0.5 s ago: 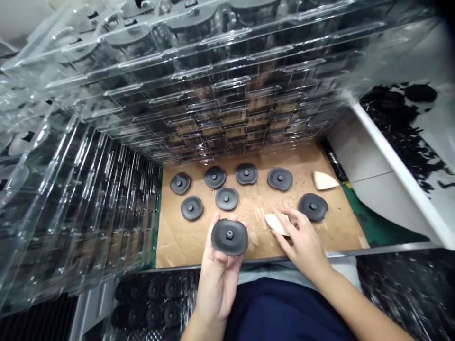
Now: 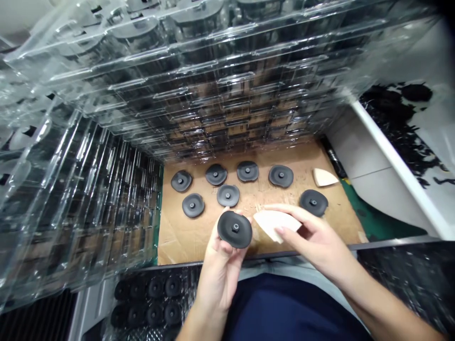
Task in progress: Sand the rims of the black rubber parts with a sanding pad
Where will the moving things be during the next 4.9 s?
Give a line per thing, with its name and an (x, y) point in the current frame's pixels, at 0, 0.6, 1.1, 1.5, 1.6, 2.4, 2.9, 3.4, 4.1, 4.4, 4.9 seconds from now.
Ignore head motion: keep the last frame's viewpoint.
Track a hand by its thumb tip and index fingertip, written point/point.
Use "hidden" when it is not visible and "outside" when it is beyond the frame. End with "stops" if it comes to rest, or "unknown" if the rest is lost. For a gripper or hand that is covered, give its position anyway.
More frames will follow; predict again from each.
black rubber disc: (235, 229) (253, 260) hidden hidden hidden (243, 250) (257, 275) (251, 283) (233, 263) (254, 281) (241, 265)
cream wedge-shaped sanding pad: (276, 224) (270, 281) (249, 253) (212, 295) (239, 223) (237, 264) (286, 290) (279, 233) (269, 238) (239, 254) (249, 243)
left hand: (229, 241)/(231, 214) (251, 278)/(249, 224) unknown
right hand: (269, 226)/(260, 213) (284, 286)/(258, 282) (272, 281)/(241, 277) (254, 282)/(224, 273) (260, 241)/(236, 234) (268, 279)/(244, 260) (297, 293)/(270, 287) (279, 227)/(265, 218) (274, 232)/(266, 225) (278, 261)/(258, 250) (261, 254)/(242, 241)

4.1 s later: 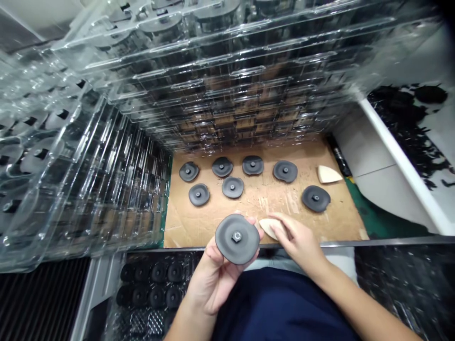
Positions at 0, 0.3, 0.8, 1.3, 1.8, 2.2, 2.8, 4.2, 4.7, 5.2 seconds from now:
black rubber disc: (237, 239) (255, 254) (244, 240) (232, 239) (242, 241) (251, 249) (262, 258) hidden (264, 263) (254, 257)
cream wedge-shaped sanding pad: (271, 227) (244, 229) (252, 221) (289, 265) (248, 266) (281, 262) (254, 222) (250, 257) (273, 213) (250, 233)
left hand: (215, 247)/(236, 217) (243, 263)/(246, 215) (236, 265)/(235, 218) (219, 263)/(227, 215) (244, 260)/(239, 218) (256, 271)/(247, 222) (245, 272)/(259, 220) unknown
right hand: (276, 222)/(269, 216) (279, 236)/(260, 224) (263, 230)/(246, 217) (283, 252)/(271, 250) (250, 263)/(229, 258) (283, 259)/(265, 257) (274, 226)/(250, 230) (276, 256)/(246, 257) (275, 213)/(261, 209) (279, 237)/(259, 219)

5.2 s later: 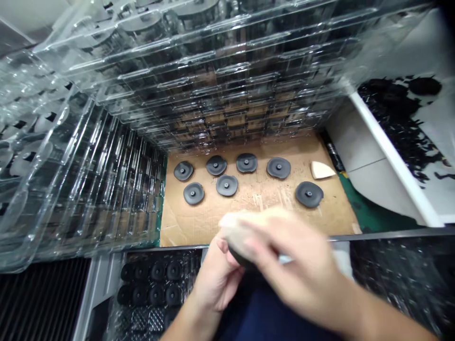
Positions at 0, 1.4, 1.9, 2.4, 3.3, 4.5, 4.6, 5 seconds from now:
black rubber disc: (242, 254) (246, 256) (245, 253) (240, 245) (231, 231) (229, 243) (228, 240) (242, 245)
cream wedge-shaped sanding pad: (235, 230) (252, 218) (233, 227) (228, 206) (215, 251) (239, 215) (238, 214) (242, 213)
left hand: (243, 246)/(242, 220) (241, 266)/(250, 225) (252, 257)/(248, 240) unknown
right hand: (264, 233)/(245, 217) (272, 231)/(250, 222) (241, 238)/(220, 242) (243, 216)/(218, 223) (234, 257)/(211, 248) (240, 214)/(230, 211) (242, 214)/(233, 208) (264, 251)/(248, 235)

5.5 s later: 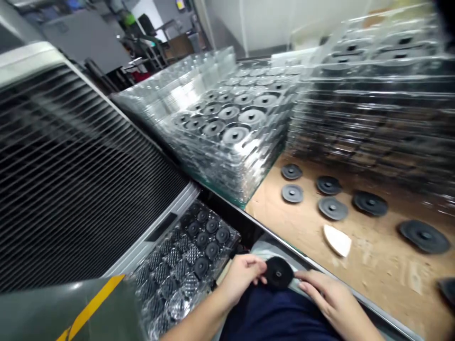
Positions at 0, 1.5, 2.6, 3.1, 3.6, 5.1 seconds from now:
black rubber disc: (279, 273) (199, 243) hidden hidden hidden hidden
black rubber disc: hidden hidden hidden hidden (429, 309) (353, 220)
cream wedge-shaped sanding pad: (338, 241) (338, 241) (338, 241) (342, 237) (394, 240) (387, 240)
cream wedge-shaped sanding pad: outside outside outside outside outside (344, 217)
left hand: (263, 258)/(264, 268) (199, 247)/(193, 241) (310, 226)/(317, 215) (347, 246)/(349, 221) (410, 260)/(402, 229) (364, 225)/(354, 210)
right hand: (304, 278)/(298, 281) (300, 256)/(296, 260) unknown

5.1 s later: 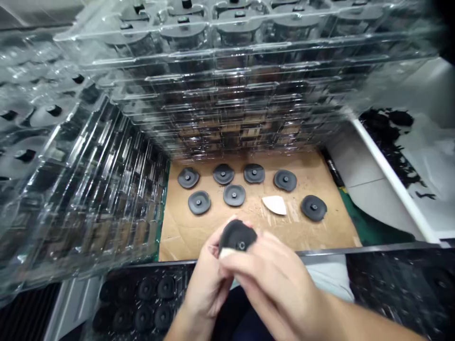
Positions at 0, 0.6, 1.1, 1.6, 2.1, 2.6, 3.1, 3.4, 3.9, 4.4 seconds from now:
black rubber disc: (239, 242) (264, 248) (260, 246) (256, 244) (236, 227) (236, 237) (250, 245) (262, 251) (265, 261) (268, 259)
cream wedge-shaped sanding pad: (228, 253) (263, 262) (253, 233) (245, 208) (264, 229) (232, 219) (259, 233) (270, 239) (274, 241) (248, 238)
left hand: (245, 254)/(239, 219) (269, 238)/(268, 223) unknown
right hand: (247, 262)/(224, 252) (295, 272)/(269, 268) (278, 245)/(245, 245) (261, 212)/(243, 208) (265, 227)/(256, 220) (255, 236)/(232, 230) (281, 237)/(253, 249) (277, 232)/(265, 226) (291, 243)/(258, 244) (292, 237)/(262, 239)

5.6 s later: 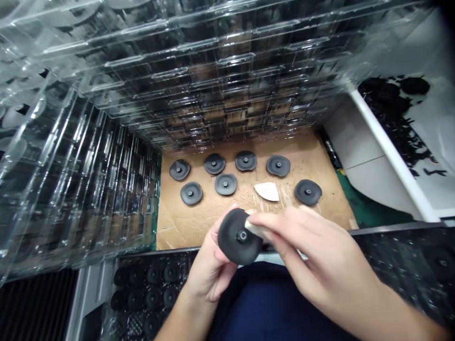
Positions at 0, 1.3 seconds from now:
black rubber disc: (241, 236) (225, 225)
cream wedge-shaped sanding pad: (255, 227) (257, 257)
left hand: (239, 246)/(237, 209) (232, 234)/(218, 205)

